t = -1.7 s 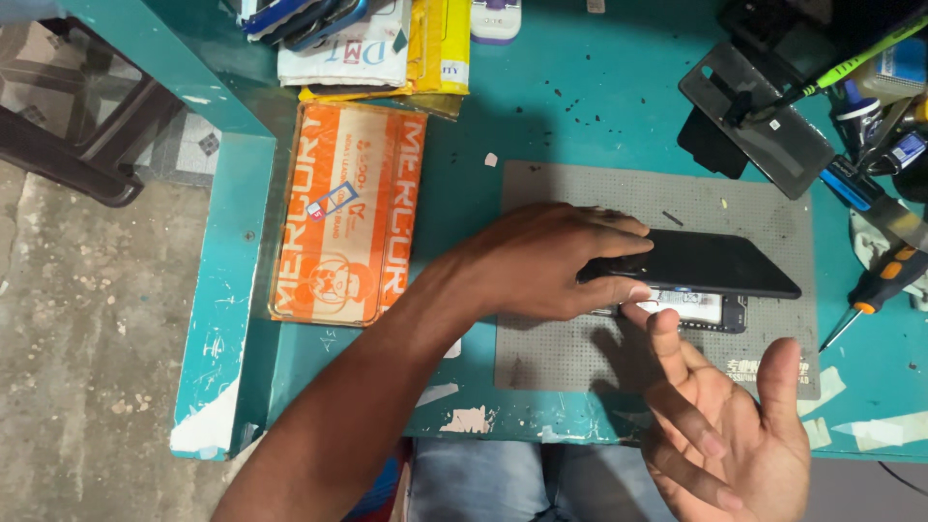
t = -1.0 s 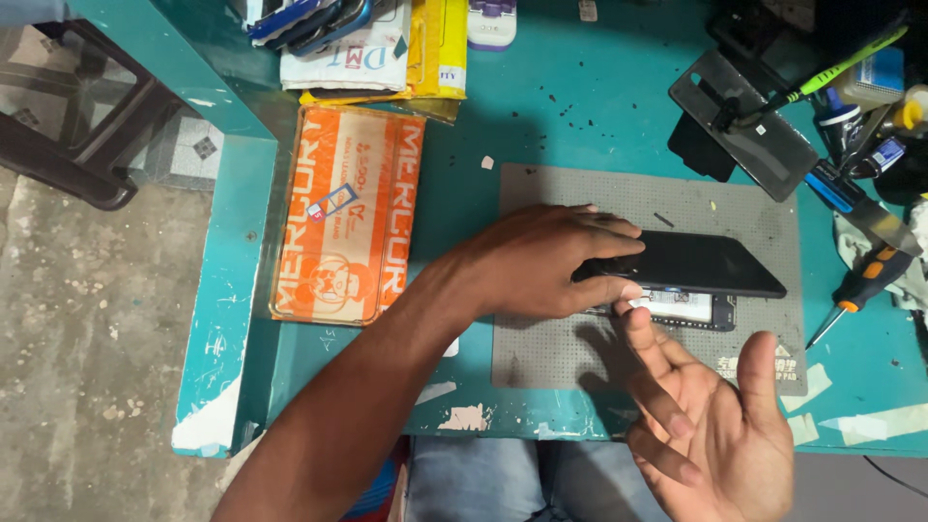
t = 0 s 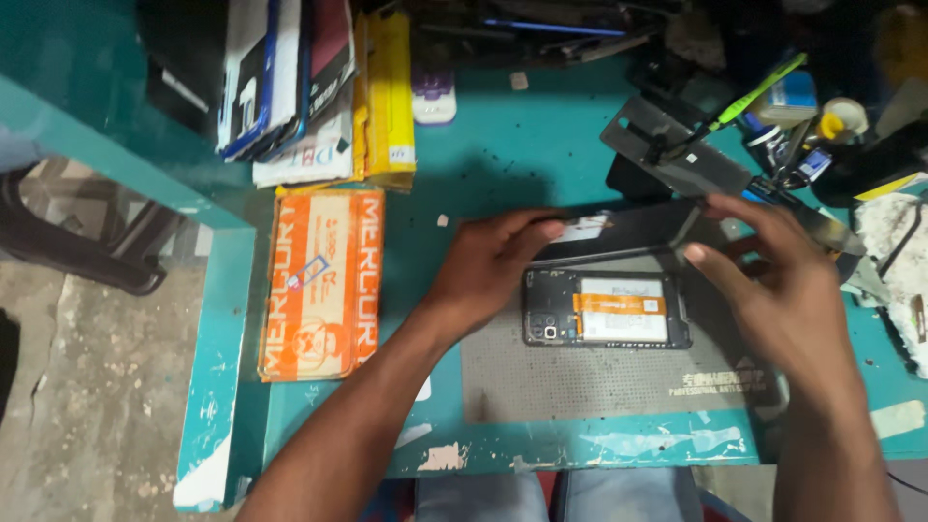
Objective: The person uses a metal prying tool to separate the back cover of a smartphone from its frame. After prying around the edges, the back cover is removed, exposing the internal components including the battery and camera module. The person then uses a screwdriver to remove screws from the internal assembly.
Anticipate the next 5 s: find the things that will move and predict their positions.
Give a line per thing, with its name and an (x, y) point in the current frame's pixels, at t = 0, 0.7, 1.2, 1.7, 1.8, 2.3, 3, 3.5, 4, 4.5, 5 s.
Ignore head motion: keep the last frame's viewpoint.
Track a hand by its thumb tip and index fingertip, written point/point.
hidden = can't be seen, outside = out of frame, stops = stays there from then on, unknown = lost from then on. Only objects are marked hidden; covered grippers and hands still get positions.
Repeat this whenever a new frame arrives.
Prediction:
black phone back cover: (615, 232) (579, 230) (504, 151) (463, 320) (468, 325) (468, 327) (472, 308) stops
opened smartphone with exposed battery: (606, 309) (606, 309) (606, 309) (606, 309) (606, 309) (606, 309) (604, 313) (609, 333) (638, 343) (637, 326) (630, 321)
black and orange screwdriver: (828, 286) (828, 286) (828, 286) (828, 286) (828, 286) (828, 286) (828, 286) (828, 286) (828, 286) (904, 350) (703, 199)
left hand: (557, 230)/(562, 216) (517, 201)/(523, 185) (401, 164)/(404, 143) (417, 366)/(400, 328) (429, 379)/(408, 337) (415, 389)/(387, 357) (587, 377)/(575, 283) (579, 389)/(598, 289) (584, 397)/(595, 302) (586, 376)/(590, 288) (581, 326)/(578, 280)
right hand: (701, 252)/(721, 202) (653, 208)/(646, 192) (677, 187)/(674, 165) (688, 212)/(695, 179) (694, 215)/(702, 184) (877, 203)/(886, 181) (631, 373)/(597, 230) (661, 382)/(615, 264) (808, 303)/(876, 295) (911, 354)/(926, 345) (656, 235)/(654, 197)

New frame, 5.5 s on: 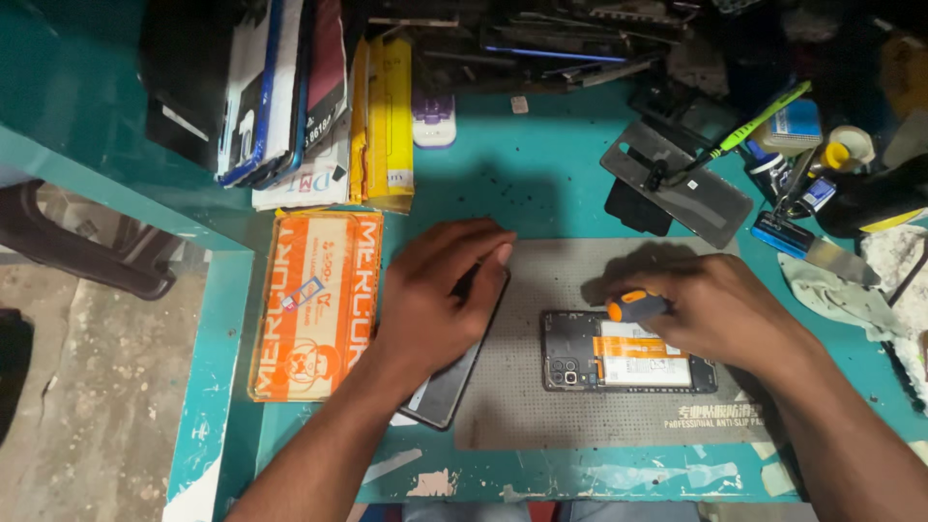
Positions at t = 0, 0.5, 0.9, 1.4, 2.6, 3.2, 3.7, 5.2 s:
black phone back cover: (457, 355) (457, 355) (457, 355) (457, 355) (457, 355) (430, 353) (432, 350) (466, 379)
black and orange screwdriver: (642, 309) (631, 308) (669, 311) (665, 307) (697, 265) (687, 275) (687, 281) (702, 274)
left hand: (502, 253)/(506, 237) (527, 283)/(532, 267) (577, 345)/(582, 317) (573, 343)/(580, 321) (453, 271)/(427, 262) (431, 286)/(417, 282) (426, 281)/(427, 265) (474, 307)/(476, 305)
right hand: (657, 320)/(596, 285) (629, 323)/(613, 285) (625, 334)/(620, 331) (622, 339)/(619, 344) (677, 268)/(671, 244) (671, 277)/(654, 259) (674, 283)/(659, 265) (677, 269)/(675, 255)

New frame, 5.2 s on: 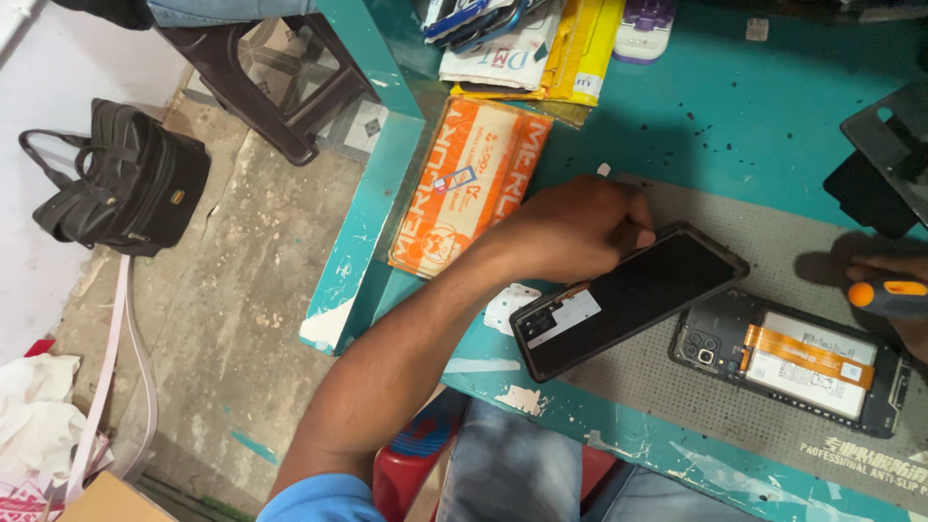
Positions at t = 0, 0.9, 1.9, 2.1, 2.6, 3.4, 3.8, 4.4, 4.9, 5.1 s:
black phone back cover: (629, 302) (621, 300) (651, 357) (701, 356) (821, 374) (783, 356) (779, 361) (767, 361) (734, 374) (733, 379)
black and orange screwdriver: (893, 299) (901, 291) outside outside (861, 375) (819, 390) (812, 395) (784, 392) (788, 390) (793, 387)
left hand: (644, 239)/(640, 239) (654, 230)/(636, 232) (586, 405)/(533, 298) (607, 413)/(558, 285) (697, 408)/(720, 287) (692, 404)/(711, 302) (689, 414)/(705, 312) (696, 353)/(705, 320) (687, 349)/(698, 331) (686, 346)/(699, 326)
right hand: (851, 286)/(853, 270) (865, 295)/(853, 274) (897, 333)/(903, 295) (920, 320)/outside (824, 359)/(812, 314) (774, 377)/(778, 330) (789, 384)/(775, 332) (788, 391)/(758, 331) (779, 383)/(747, 328) (788, 387)/(750, 327)

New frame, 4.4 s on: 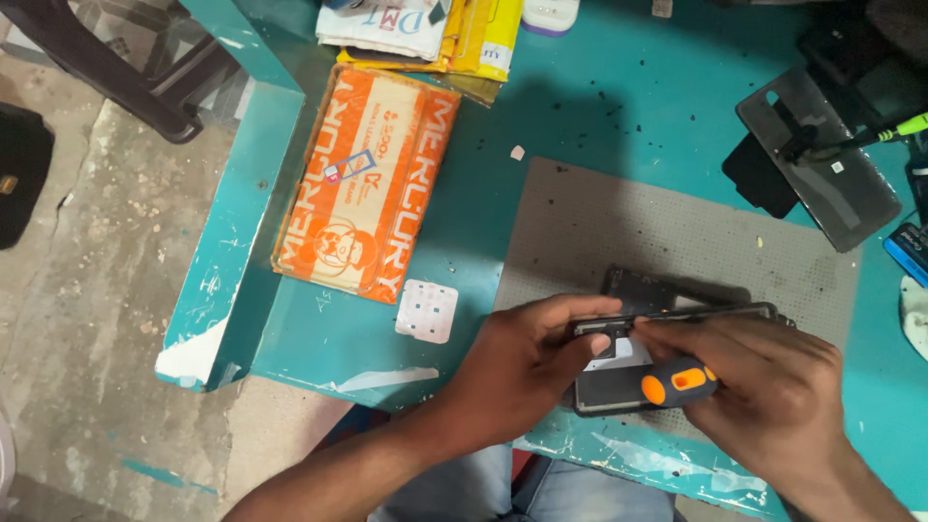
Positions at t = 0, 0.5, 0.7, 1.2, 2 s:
black phone back cover: (667, 358) (642, 372) (641, 377) (651, 381) (636, 377)
black and orange screwdriver: (683, 381) (686, 378) (691, 374) (702, 362) (667, 373)
right hand: (687, 378)/(659, 323) (678, 371)/(648, 319) (686, 373)/(651, 317) (711, 380)/(660, 322) (667, 365)/(643, 319)

